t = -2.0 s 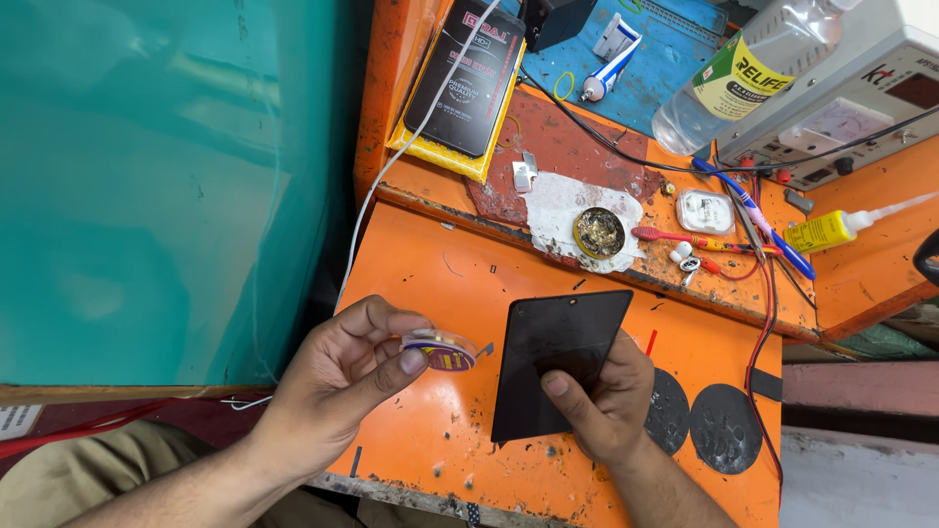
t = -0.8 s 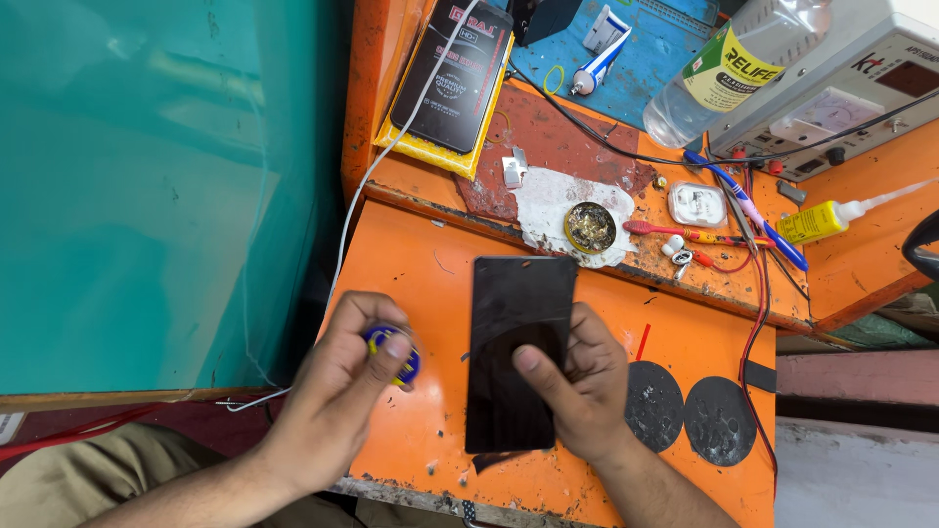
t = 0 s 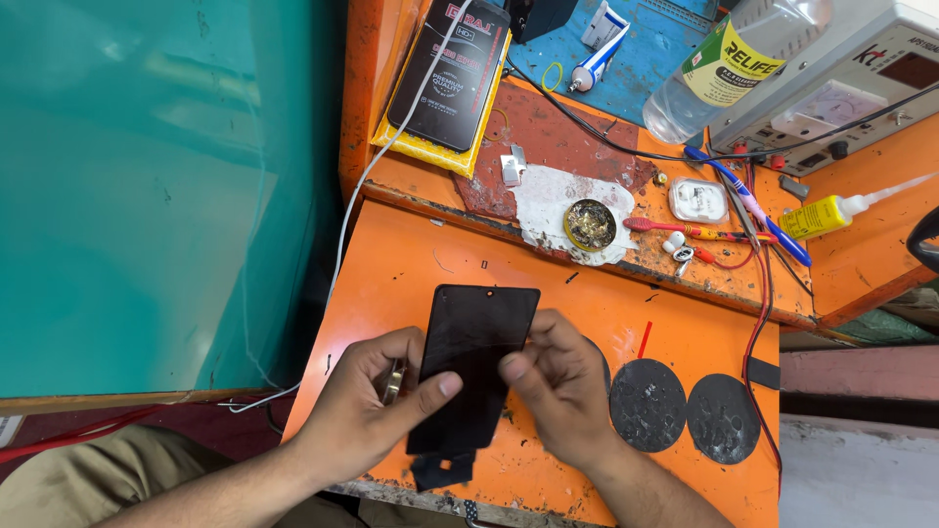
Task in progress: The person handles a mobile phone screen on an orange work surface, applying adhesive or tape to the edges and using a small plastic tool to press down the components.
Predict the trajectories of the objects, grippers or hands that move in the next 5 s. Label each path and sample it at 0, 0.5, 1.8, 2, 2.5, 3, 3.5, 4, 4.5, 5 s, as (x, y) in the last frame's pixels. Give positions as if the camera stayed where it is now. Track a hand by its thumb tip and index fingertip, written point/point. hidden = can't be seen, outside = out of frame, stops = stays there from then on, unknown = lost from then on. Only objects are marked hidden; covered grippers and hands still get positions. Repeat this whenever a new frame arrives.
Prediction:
black phone screen panel: (469, 370) (453, 353) (432, 370) (431, 363) (427, 349) (400, 327) (401, 335) (418, 364) (423, 372) (437, 390)
small blue and yellow wire spool: (393, 381) (383, 368) hidden hidden (368, 362) (345, 342) (344, 347) (358, 358) (361, 361) (376, 373)
left hand: (453, 386)/(417, 400) (429, 363)/(422, 378) (424, 414)/(475, 366) (429, 385)/(465, 355) (425, 364)/(444, 334) (400, 340)/(405, 311) (407, 344)/(406, 307) (420, 374)/(420, 316) (419, 381)/(421, 317) (430, 399)/(438, 330)
right hand: (510, 359)/(497, 327) (660, 291)/(629, 308) (518, 340)/(505, 332) (525, 358)/(503, 342) (524, 372)/(499, 357) (537, 411)/(497, 387) (546, 460)/(557, 462) outside/(487, 508) outside/(470, 518) (485, 518)/(507, 436)

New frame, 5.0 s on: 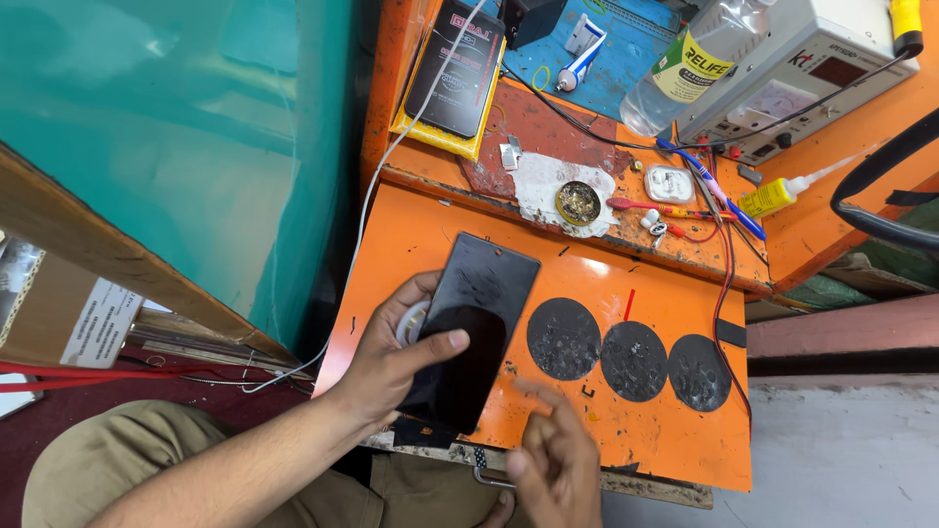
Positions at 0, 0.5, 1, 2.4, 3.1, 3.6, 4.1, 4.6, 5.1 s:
black phone screen panel: (468, 333) (489, 309) (499, 315) (523, 298) (479, 318) (484, 315) (494, 327) stops
small blue and yellow wire spool: (414, 323) (428, 311) (436, 295) stops
left hand: (463, 338)/(466, 285) (430, 300)/(460, 260) (429, 273)/(444, 254) (437, 286)/(431, 258) (473, 323)/(493, 320) (476, 322)/(494, 312) (493, 331)/(503, 307) (494, 334)/(511, 321) (493, 333)/(509, 319)
right hand: (508, 451)/(523, 384) (500, 319)/(489, 333) (509, 323)/(508, 343) (532, 306)/(519, 323) (576, 365)/(600, 391) (659, 413)/(639, 409) (555, 382)/(555, 358) (549, 407)/(540, 371) (531, 444)/(521, 416)

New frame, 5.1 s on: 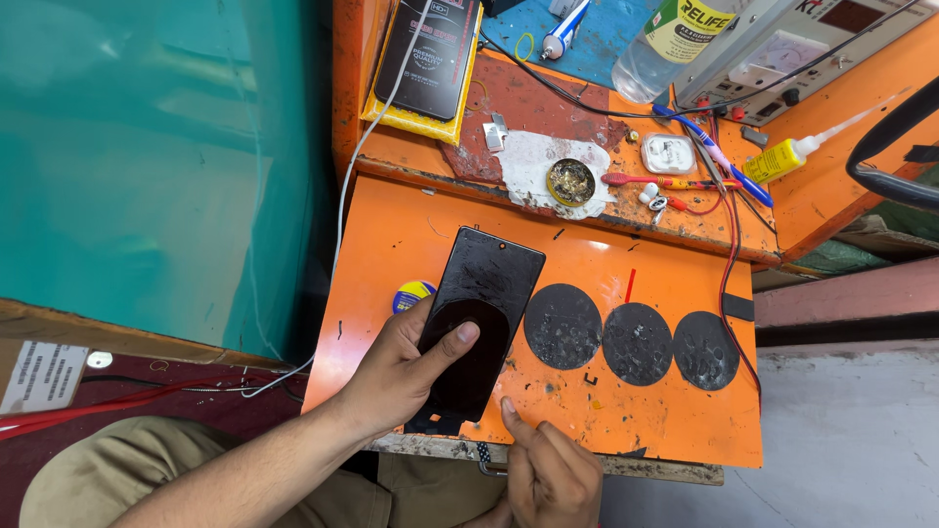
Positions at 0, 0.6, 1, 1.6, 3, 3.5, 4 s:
right hand: (523, 435)/(510, 407) (514, 464)/(498, 444) (494, 476)/(492, 467) (471, 484)/(474, 480) (438, 482)/(445, 479) (442, 488)/(451, 484) (478, 497)/(487, 491)

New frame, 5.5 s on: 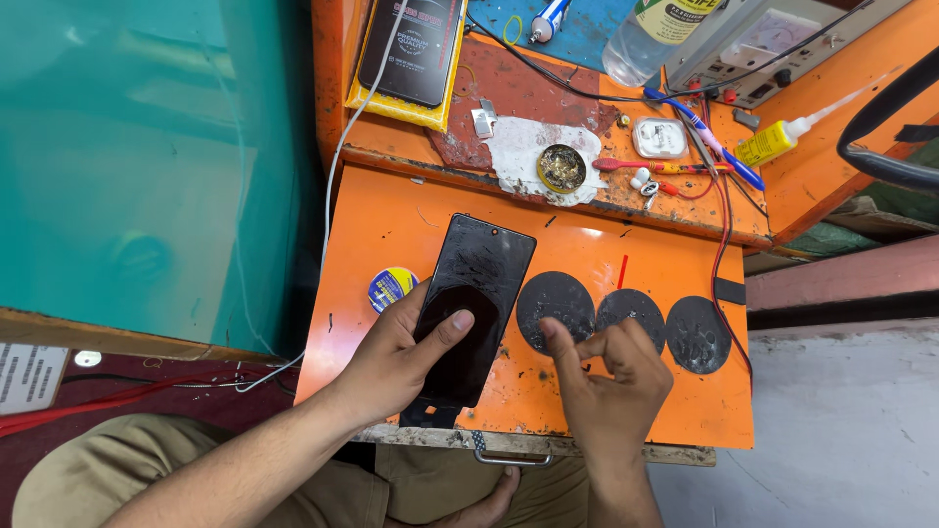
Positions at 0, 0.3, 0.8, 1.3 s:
right hand: (547, 326)/(579, 362) (585, 313)/(610, 358) (612, 363)/(626, 390) outside/(888, 526)

